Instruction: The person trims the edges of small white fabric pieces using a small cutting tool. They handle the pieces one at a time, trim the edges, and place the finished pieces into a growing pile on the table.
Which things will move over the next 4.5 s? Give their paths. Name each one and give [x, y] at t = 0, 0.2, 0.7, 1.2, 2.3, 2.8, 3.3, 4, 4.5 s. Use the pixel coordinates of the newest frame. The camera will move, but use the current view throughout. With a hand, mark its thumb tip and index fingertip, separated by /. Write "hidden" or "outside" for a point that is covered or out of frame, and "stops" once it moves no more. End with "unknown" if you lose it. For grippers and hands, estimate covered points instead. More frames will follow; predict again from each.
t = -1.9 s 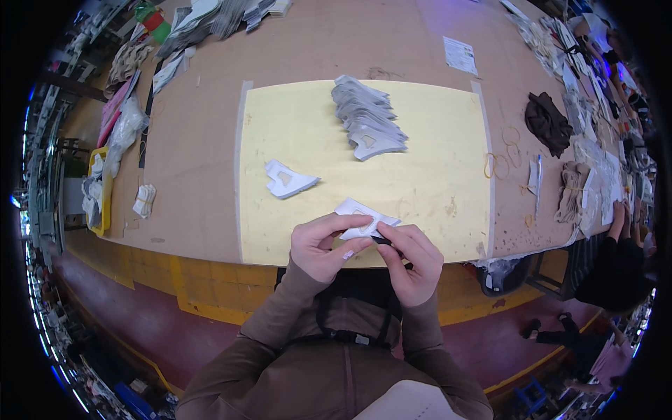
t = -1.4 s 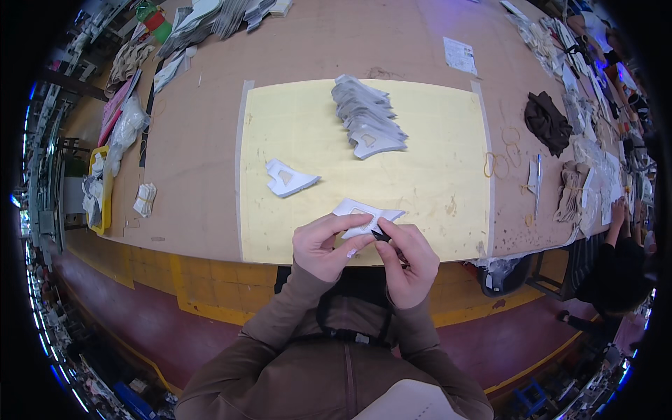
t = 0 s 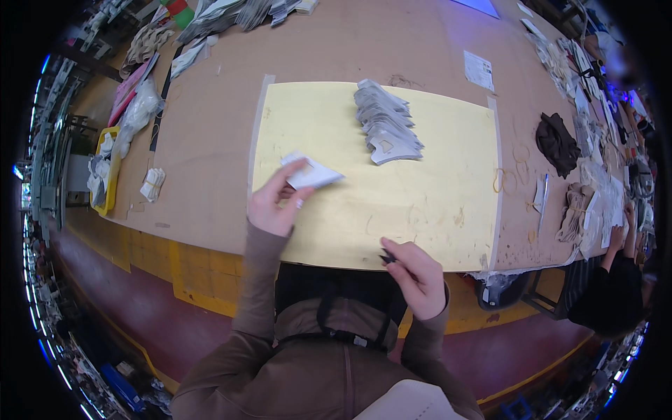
small black thread snips: [388, 257] [420, 257] [416, 265] [415, 262] [422, 237] [417, 228] [391, 236] [402, 237] [393, 234]
white fabric piece with cutout: [310, 172] [298, 167] stops
white fabric piece with cutout: [394, 149] [394, 149] [393, 153] [396, 168] [385, 219] [366, 201] [381, 212] stops
left hand: [311, 191]/[306, 166] [300, 183]/[294, 164] [380, 163]/[368, 150] [381, 164]/[373, 155] [375, 223]/[374, 210] [358, 214]/[354, 185] [373, 235]/[373, 209] stops
right hand: [391, 265]/[383, 242] [409, 260]/[408, 236] [405, 268]/[402, 245] [402, 263]/[402, 241] [404, 224]/[400, 218] [404, 226]/[409, 200] [388, 242]/[390, 219] [385, 240]/[386, 222] [394, 241]/[390, 222]

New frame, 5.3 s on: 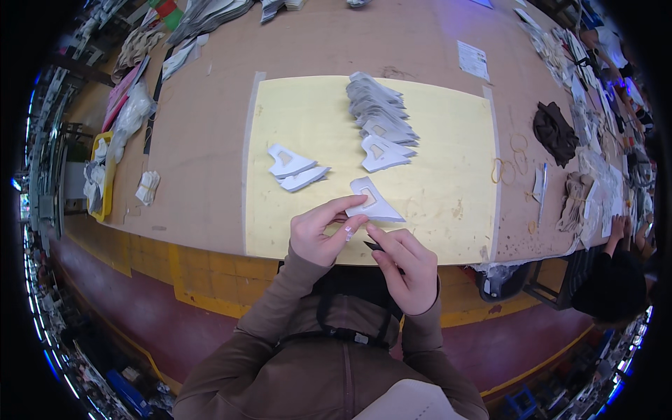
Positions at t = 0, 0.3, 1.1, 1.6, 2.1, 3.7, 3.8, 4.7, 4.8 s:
small black thread snips: [376, 247] [383, 243] [390, 239] [389, 240] [388, 240] [419, 255] [420, 252] [421, 226] [422, 225]
white fabric piece with cutout: [372, 203] [377, 209] [376, 218] [375, 219] [373, 220] [399, 238] [400, 235] [266, 164] [250, 168]
left hand: [359, 220]/[360, 198] [366, 228]/[366, 204] [367, 239]/[368, 220] [365, 239]/[369, 223] [363, 240]/[367, 224] [380, 252]/[386, 234] [381, 252]/[388, 233] [259, 165]/[250, 155] [243, 168]/[232, 153]
right hand: [377, 254]/[369, 226] [382, 251]/[381, 223] [387, 246]/[391, 221] [388, 247]/[390, 221] [387, 247]/[388, 222] [388, 242]/[402, 240] [389, 240]/[403, 243] [405, 215]/[407, 218] [405, 215]/[407, 218]

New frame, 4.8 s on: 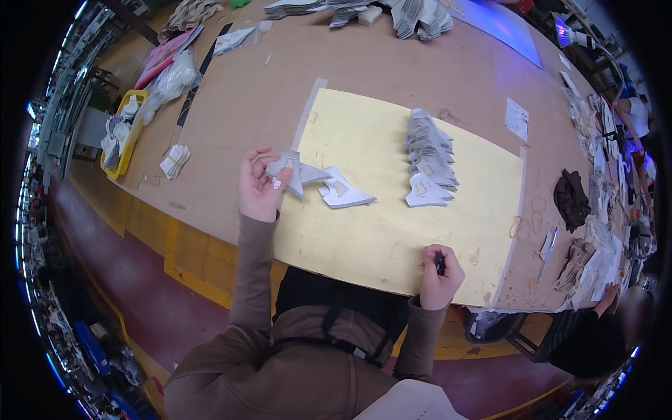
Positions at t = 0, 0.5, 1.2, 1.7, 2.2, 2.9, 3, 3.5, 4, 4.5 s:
small black thread snips: [440, 262] [435, 258] [430, 256] [426, 252] [426, 249] [427, 245] [426, 245] [425, 245] hidden hidden
white fabric piece with cutout: [314, 174] [314, 174] [314, 174] [314, 174] [314, 174] [314, 174] [310, 178] [290, 168] hidden hidden
white fabric piece with cutout: [344, 191] [344, 191] [346, 191] [350, 237] [288, 164] [297, 162] [303, 163] [287, 162] hidden hidden
long fanned stack of white fabric pieces: [430, 155] [430, 155] [430, 155] [430, 155] [430, 155] [430, 155] [430, 155] [430, 155] [430, 155] [415, 159]
left hand: [285, 170]/[277, 152] [327, 201]/[329, 181] [338, 213]/[342, 196] [331, 231]/[335, 220] [301, 159]/[290, 140] [290, 163]/[276, 141] [297, 169]/[286, 144] [279, 160]/[277, 149] [223, 349]/[223, 332] [233, 363]/[238, 355]
right hand: [427, 250]/[428, 253] [424, 248]/[424, 248] [421, 248]/[422, 248] [418, 246]/[421, 243] [418, 245]/[421, 241] [420, 243]/[423, 237] [420, 243]/[423, 237] [419, 244]/[422, 238] [424, 246]/[423, 235] [423, 135]/[426, 110]

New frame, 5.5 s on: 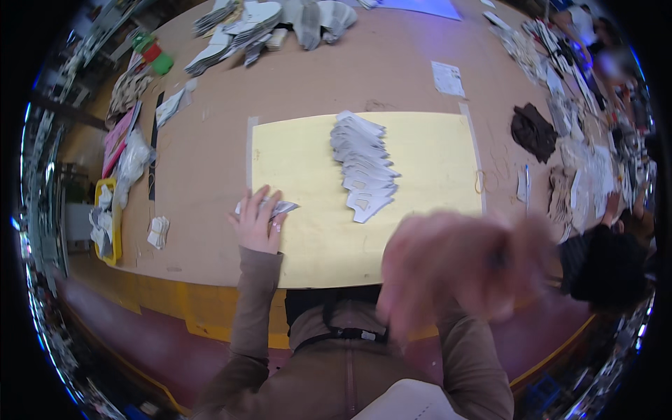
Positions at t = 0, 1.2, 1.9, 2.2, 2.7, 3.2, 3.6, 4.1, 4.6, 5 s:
small black thread snips: hidden hidden [406, 241] [389, 232] [376, 241] [369, 245] [366, 248] [367, 249] [367, 249] [368, 239]
small pile of white fabric pieces: [271, 210] [253, 214] stops
white fabric piece with cutout: [368, 205] [362, 201] [341, 232] [333, 231] [330, 223] [336, 228] [335, 230] [339, 232] stops
left hand: [278, 215]/[277, 194] [357, 217]/[347, 204] [355, 250]/[350, 227] [351, 244]/[357, 222] [340, 232]/[347, 221] [340, 242]/[342, 230] [341, 243]/[345, 230] stops
right hand: [518, 264]/[487, 224] [404, 249]/[400, 232] [378, 238]/[377, 241] [367, 233]/[363, 235] [371, 247]/[369, 221] [361, 252]/[359, 226] [360, 256]/[358, 230] [364, 256]/[360, 231] [362, 257]/[359, 230] [363, 253]/[357, 238]

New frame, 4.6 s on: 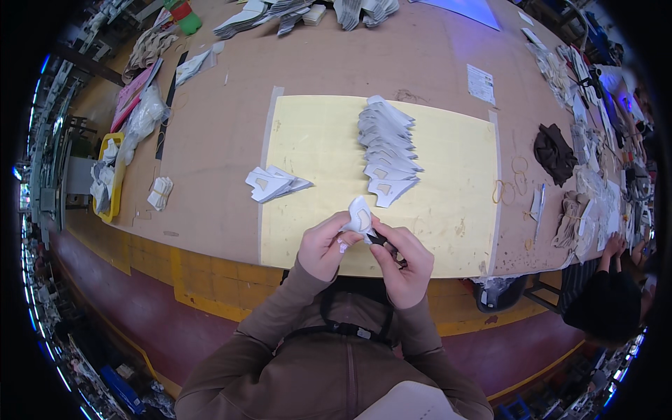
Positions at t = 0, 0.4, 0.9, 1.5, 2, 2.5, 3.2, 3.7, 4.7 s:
small black thread snips: [380, 240] [382, 230] [383, 232] [384, 241] [396, 251] [408, 245] [380, 242] [378, 245] [392, 241]
white fabric piece with cutout: [359, 218] [363, 217] [362, 210] [297, 189] stops
white fabric piece with cutout: [390, 190] [390, 190] [390, 190] [390, 190] [396, 206] [372, 239] [365, 224] [364, 228] [370, 226]
left hand: [355, 233]/[363, 219] [358, 233]/[361, 218] [356, 224]/[357, 216] [280, 191]/[268, 178] [375, 205]/[365, 194] [367, 244]/[367, 233] [361, 241]/[361, 232] [359, 246]/[357, 234] [368, 244]/[360, 234]
right hand: [373, 247]/[375, 219] [375, 244]/[372, 227] [382, 242]/[376, 223] [383, 248]/[379, 224] [390, 256]/[391, 232] [383, 241]/[388, 225] [378, 248]/[377, 226] [377, 252]/[376, 230] [375, 245]/[378, 225]

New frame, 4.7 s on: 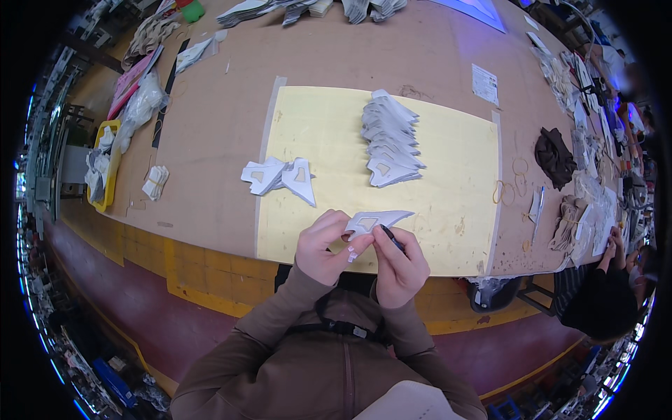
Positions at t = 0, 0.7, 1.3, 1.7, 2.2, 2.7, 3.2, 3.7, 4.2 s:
small black thread snips: [393, 237] [364, 241] [376, 236] [377, 236] [377, 235] [396, 235] [422, 224] [428, 235] [434, 244]
small pile of white fabric pieces: [264, 176] [264, 176] [264, 176] [264, 176] [264, 176] [264, 176] [264, 176] [277, 181] [285, 166]
white fabric piece with cutout: [299, 180] [299, 180] [299, 180] [299, 180] [299, 180] [299, 180] [299, 180] [277, 191] [286, 168]
white fabric piece with cutout: [373, 222] [363, 215] [361, 221] [360, 223] [361, 222] [362, 218] [265, 169] [281, 174] [284, 162]
left hand: [368, 239]/[360, 230] [355, 226]/[345, 223] [357, 234]/[347, 234] [358, 237]/[348, 230] [358, 236]/[355, 226] [357, 230]/[353, 226] [300, 188]/[293, 177] [280, 181]/[272, 167] [292, 178]/[275, 149]
right hand: [376, 240]/[379, 221] [360, 255]/[348, 237] [374, 242]/[376, 222] [371, 242]/[374, 220] [374, 241]/[373, 220] [382, 237]/[383, 221] [420, 228]/[417, 212] [413, 234]/[417, 229] [418, 234]/[415, 229]

